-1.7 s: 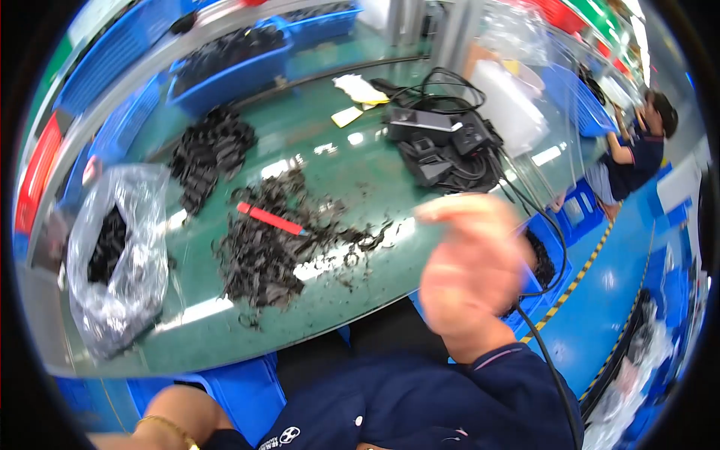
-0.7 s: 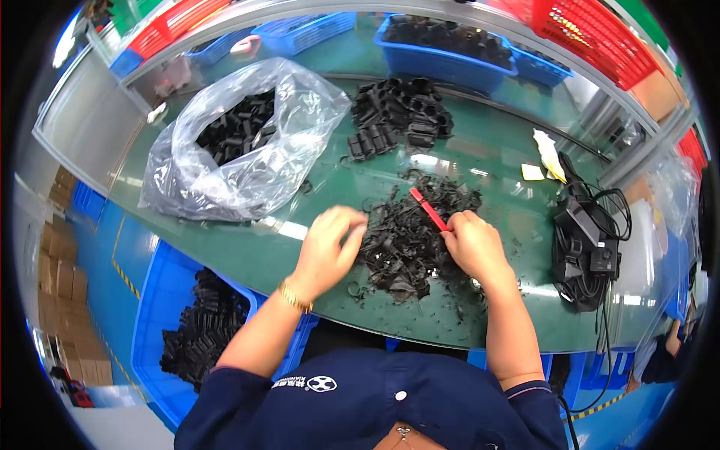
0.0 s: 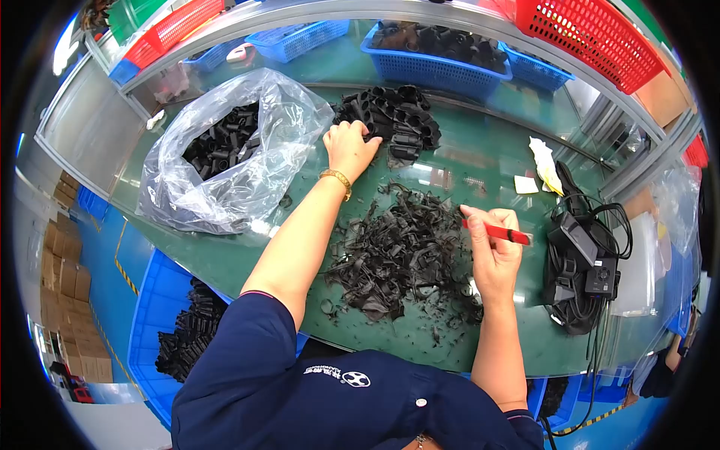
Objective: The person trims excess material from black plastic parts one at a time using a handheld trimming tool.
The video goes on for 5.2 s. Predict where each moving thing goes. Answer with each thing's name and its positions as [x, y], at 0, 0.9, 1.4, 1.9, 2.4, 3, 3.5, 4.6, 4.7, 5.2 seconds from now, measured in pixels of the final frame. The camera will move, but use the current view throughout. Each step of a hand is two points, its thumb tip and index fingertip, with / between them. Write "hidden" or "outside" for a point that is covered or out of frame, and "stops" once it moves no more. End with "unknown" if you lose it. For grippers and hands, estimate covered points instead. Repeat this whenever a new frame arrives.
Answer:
red utility knife: [498, 232] [503, 228] [498, 233] [499, 245] [477, 264] [489, 252] [452, 264] [493, 243] [492, 242] [476, 235]
strip of black molded parts: [371, 135] [387, 201] [403, 195] [422, 228] [423, 230] [423, 236] [416, 233] stops
left hand: [379, 141]/[361, 132] [363, 212]/[373, 183] [404, 194]/[398, 181] [420, 227]/[415, 204] [424, 236]/[418, 225] [423, 231]/[418, 225] [421, 235]/[416, 226] [415, 218]/[415, 209] [415, 219]/[418, 208] [419, 221]/[423, 213]
right hand: [471, 222]/[470, 208] [494, 210]/[483, 208] [472, 220]/[472, 212] [463, 229]/[469, 220] [444, 237]/[451, 229] [455, 233]/[460, 228] [438, 235]/[443, 228] [460, 229]/[463, 225] [462, 227]/[464, 223] [438, 229]/[438, 238]

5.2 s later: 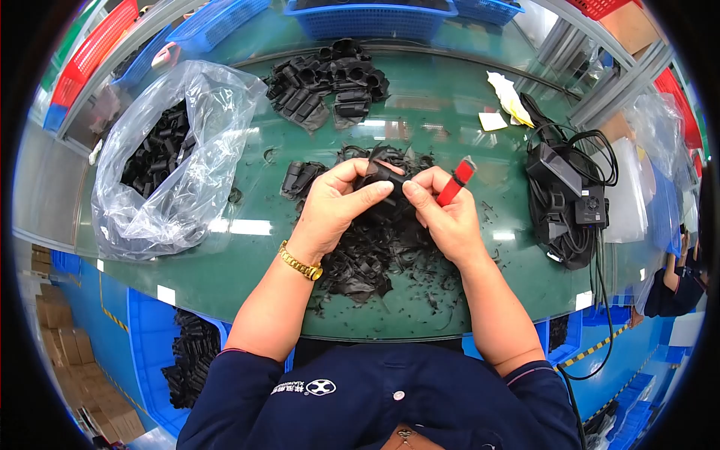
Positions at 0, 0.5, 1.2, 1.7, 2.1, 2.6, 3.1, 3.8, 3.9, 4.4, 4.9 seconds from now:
red utility knife: [453, 184] [360, 279] [454, 180] [482, 181] [474, 185] [471, 186] [484, 173] [469, 151] [500, 146] [476, 151] [471, 156]
strip of black molded parts: [385, 197] [344, 180] [380, 191] [376, 193] [377, 193] [381, 196] [372, 198] [340, 222] [302, 210] [325, 211] [345, 213]
black plastic sleeve part: hidden hidden hidden hidden hidden hidden hidden [411, 173] [445, 157] [434, 158] [417, 180]
left hand: [384, 183]/[387, 172] [323, 143]/[338, 148] [373, 170]/[384, 165] [364, 165]/[371, 166] [367, 165]/[372, 164] [372, 171]/[376, 169] [363, 163]/[366, 167] [354, 171]/[353, 154] [323, 156]/[322, 139] [414, 185]/[397, 154] [337, 128]/[346, 121]
right hand: [409, 187]/[411, 197] [361, 235]/[370, 237] [403, 177]/[408, 172] [496, 150]/[448, 180] [434, 178]/[435, 166] [427, 178]/[432, 169] [443, 159]/[431, 161] [434, 162]/[432, 178] [462, 151]/[458, 169] [457, 156]/[437, 178] [438, 170]/[437, 191]

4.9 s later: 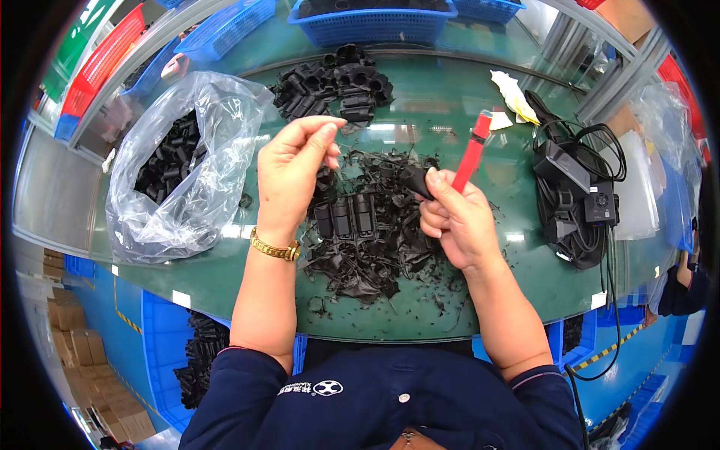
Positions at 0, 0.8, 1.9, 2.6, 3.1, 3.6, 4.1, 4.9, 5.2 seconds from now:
red utility knife: [470, 155] [449, 163] [452, 243] [484, 191] [450, 242] [509, 174] [490, 185] [485, 201] [493, 192]
black plastic sleeve part: [417, 181] [408, 170] [399, 196] [403, 196] [397, 196] [409, 209] [406, 202] stops
left hand: [336, 133]/[346, 127] [415, 182]/[408, 165] [412, 206]/[407, 189] [411, 206]/[409, 191] [412, 205]/[407, 194] [404, 206]/[410, 190] [403, 201]/[410, 184] [405, 198]/[409, 181] [409, 203]/[413, 185]
right hand: [437, 171]/[438, 192] [433, 175]/[414, 194] [417, 201]/[417, 196] [430, 194]/[434, 183] [415, 201]/[416, 197] [462, 163]/[466, 158] [440, 189]/[439, 179] [431, 190]/[432, 181] [440, 184]/[443, 175]

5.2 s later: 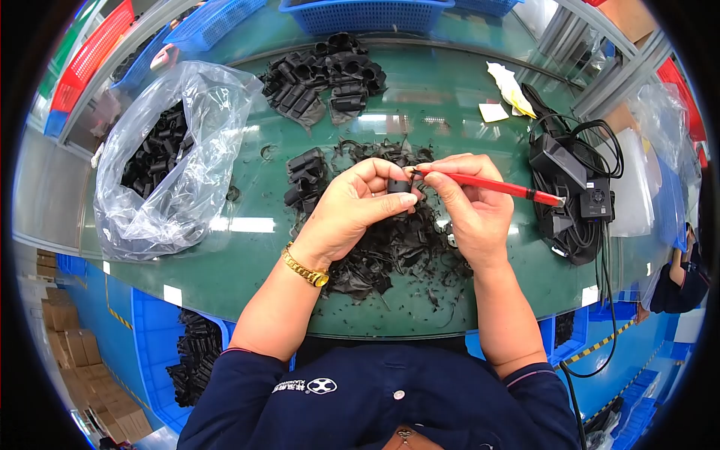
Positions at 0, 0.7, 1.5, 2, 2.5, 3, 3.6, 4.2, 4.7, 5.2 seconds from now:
red utility knife: [493, 186] [486, 178] [494, 168] [481, 159] [471, 151] [444, 155] [465, 145] [488, 159] [492, 171] [466, 182]
black plastic sleeve part: [399, 190] [394, 199] [396, 190] [407, 208] [395, 177] [396, 185] [410, 190] [411, 180] [411, 185] [275, 130]
left hand: [404, 196]/[408, 177] [400, 193]/[404, 184] [401, 191]/[402, 176] [410, 210]/[413, 193] [382, 172]/[385, 162] [383, 164]/[389, 178] [398, 181]/[403, 174] [400, 184]/[404, 167] [403, 192]/[412, 170] [252, 137]/[271, 125]
right hand: [437, 176]/[441, 166] [434, 181]/[436, 174] [447, 166]/[441, 153] [433, 182]/[430, 186] [439, 162]/[430, 176] [414, 180]/[414, 199] [439, 162]/[432, 192] [432, 179]/[426, 164] [432, 188]/[432, 175] [433, 176]/[425, 178]

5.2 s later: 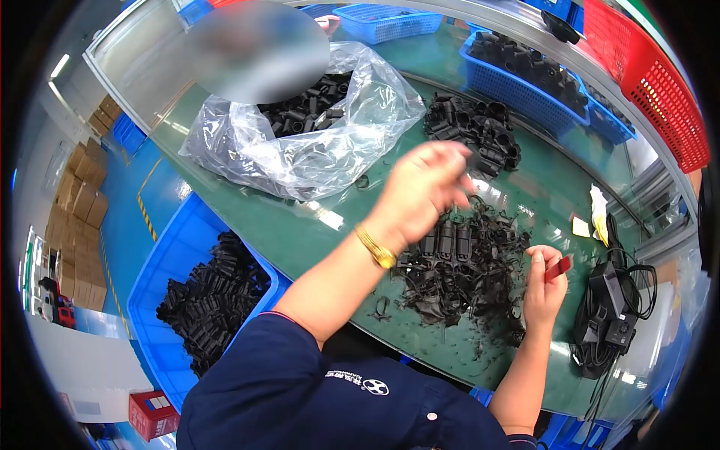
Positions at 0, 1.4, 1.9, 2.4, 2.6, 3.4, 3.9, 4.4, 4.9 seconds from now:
red utility knife: [556, 270] [557, 275] [534, 296] [563, 263] [517, 279] [588, 264] [564, 262] [568, 273] [549, 291]
strip of black molded parts: [449, 241] [484, 239] [510, 247] [499, 255] [488, 227] [461, 245] hidden hidden hidden
black plastic sleeve part: hidden hidden hidden hidden hidden [551, 239] [533, 231] [509, 245] [506, 250]
left hand: [452, 158]/[463, 158] [480, 240]/[476, 224] [503, 253]/[502, 245] [497, 238]/[488, 236] [492, 199]/[489, 206] [483, 223]/[481, 221] [528, 246]/[531, 220] [509, 251]/[515, 237] [508, 256]/[512, 243]
right hand: [537, 255]/[531, 254] [530, 254]/[532, 243] [519, 261]/[525, 255] [541, 254]/[540, 252] [487, 285]/[486, 281] [566, 248]/[566, 242] [557, 251]/[552, 243] [539, 258]/[543, 249] [520, 263]/[526, 254]

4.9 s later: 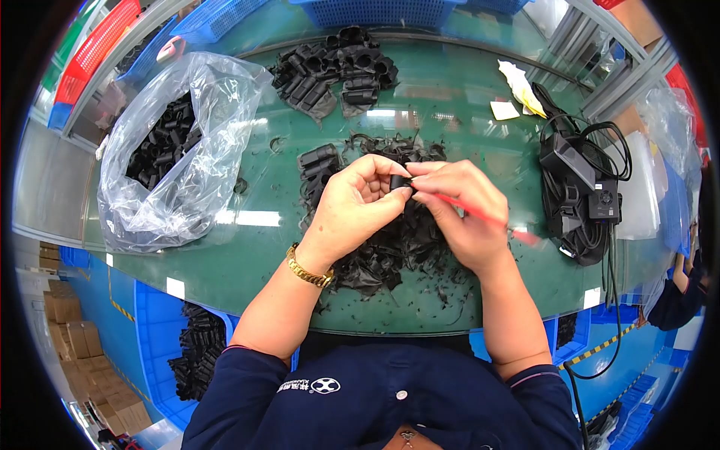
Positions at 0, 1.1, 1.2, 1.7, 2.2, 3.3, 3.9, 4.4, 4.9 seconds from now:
red utility knife: [478, 214] [498, 181] [499, 187] [457, 240] [502, 183] [485, 210] [497, 175] [503, 175] [503, 175]
left hand: [407, 192]/[405, 174] [408, 193]/[415, 178] [410, 195]/[412, 176] [415, 196]/[409, 183] [408, 190]/[411, 173] [387, 162]/[374, 179] [391, 165]/[386, 176] [395, 168]/[390, 180] [397, 172]/[387, 182]
right hand: [422, 195]/[422, 183] [445, 180]/[444, 171] [439, 186]/[439, 176] [425, 197]/[422, 181] [448, 182]/[446, 172] [422, 207]/[423, 193] [454, 172]/[449, 163] stops

